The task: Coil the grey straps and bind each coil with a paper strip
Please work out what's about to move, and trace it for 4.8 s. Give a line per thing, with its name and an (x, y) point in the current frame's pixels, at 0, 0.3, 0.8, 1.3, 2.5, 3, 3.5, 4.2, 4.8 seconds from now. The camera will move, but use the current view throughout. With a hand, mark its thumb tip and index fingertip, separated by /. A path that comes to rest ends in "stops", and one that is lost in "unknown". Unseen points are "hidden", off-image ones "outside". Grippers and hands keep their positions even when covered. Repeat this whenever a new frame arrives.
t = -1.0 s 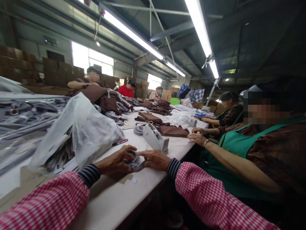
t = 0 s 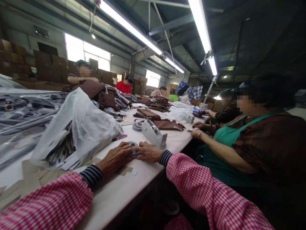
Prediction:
grey strap with metal clasp: (134, 150) (133, 148) (132, 151) (131, 149) (128, 147) (128, 149) (128, 149) (130, 154) (130, 147)
left hand: (133, 157)/(135, 154) (132, 157)/(131, 156) (129, 157)/(130, 156) (133, 158)/(127, 158) (126, 155)/(125, 157) (122, 156)/(127, 152) (126, 157)/(125, 158) (123, 159)/(125, 163) (134, 155)/(134, 155)
right hand: (137, 157)/(132, 149) (141, 144)/(137, 137) (138, 154)/(133, 151) (144, 155)/(143, 153) (125, 156)/(126, 159) (129, 158)/(131, 159) (144, 162)/(144, 162) (139, 152)/(133, 150) (135, 153)/(133, 151)

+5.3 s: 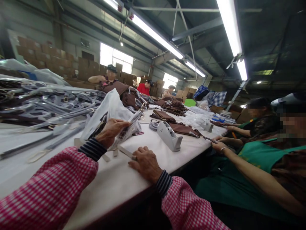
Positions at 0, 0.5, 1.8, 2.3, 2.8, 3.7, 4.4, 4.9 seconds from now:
grey strap with metal clasp: (128, 128) (128, 126) (138, 135) (137, 135) (137, 137) (144, 147) stops
paper strip: (126, 152) (127, 149) (152, 140) (149, 140) (146, 142) hidden hidden hidden
left hand: (133, 123)/(128, 130) (129, 119)/(128, 125) (139, 128)/(142, 131) (140, 128)/(142, 132) (142, 130)/(139, 135) (146, 155)/(145, 159) (144, 149)/(145, 145) (144, 157)/(144, 156)
right hand: (130, 162)/(134, 158) (135, 155)/(134, 155) (159, 145)/(157, 151) (153, 144)/(151, 151) (149, 147)/(149, 152) (146, 156)/(146, 157) (144, 156)/(141, 152) (143, 156)/(145, 153)

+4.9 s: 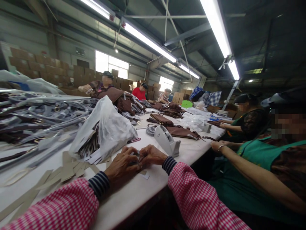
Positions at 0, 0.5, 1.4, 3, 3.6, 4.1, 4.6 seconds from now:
grey strap with metal clasp: (139, 157) (139, 163) (137, 149) (132, 146) (132, 144) (137, 139) (139, 141)
paper strip: hidden (140, 165) (140, 152) (135, 145) (136, 141) (138, 140) (139, 142)
left hand: (140, 167)/(140, 165) (142, 166)/(146, 164) (139, 151)/(137, 154) (136, 145)/(133, 147) (136, 141)/(135, 144) (140, 141)/(137, 143) (140, 143)/(138, 145)
right hand: (138, 167)/(141, 163) (142, 163)/(141, 164) (141, 155)/(136, 152) unknown

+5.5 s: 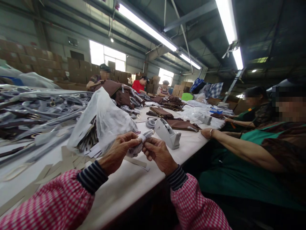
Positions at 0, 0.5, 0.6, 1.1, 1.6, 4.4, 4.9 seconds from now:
grey strap with metal clasp: (139, 144) (146, 143) (146, 142) (142, 143) (147, 146) hidden hidden
paper strip: (142, 139) (145, 143) (145, 143) (144, 144) (146, 147) hidden hidden
left hand: (143, 139)/(140, 143) (146, 143)/(141, 147) (146, 145)/(140, 146) (144, 148)/(137, 149) (147, 152)/(139, 153) (78, 126)/(90, 131) (87, 102)/(94, 106)
right hand: (144, 144)/(143, 145) (144, 147)/(143, 146) (143, 147)/(144, 145) (147, 149)/(147, 147) (149, 147)/(149, 153) unknown

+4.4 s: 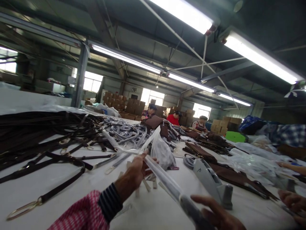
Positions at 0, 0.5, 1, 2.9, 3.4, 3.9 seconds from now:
grey strap in clear sleeve: (160, 174) (158, 175) (235, 183) (249, 218) (242, 211) (227, 197)
left hand: (148, 150)/(152, 156) (155, 136)/(158, 139) (247, 180)/(246, 184) (224, 211)/(222, 222) (227, 216)/outside (213, 208)/(214, 221)

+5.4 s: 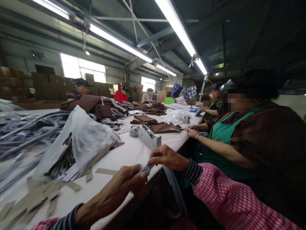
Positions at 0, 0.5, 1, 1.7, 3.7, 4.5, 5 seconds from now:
grey strap in clear sleeve: (149, 168) (135, 168) (131, 159) (119, 152) (121, 138) (126, 161) (135, 161)
left hand: (147, 171)/(143, 190) (131, 150)/(140, 170) (133, 160)/(130, 166) (114, 136)/(124, 146) unknown
right hand: (147, 163)/(152, 167) (146, 163)/(138, 167) (140, 178)/(138, 177) (116, 176)/(118, 178) (125, 164)/(116, 173) (133, 163)/(135, 169) (149, 162)/(150, 162)

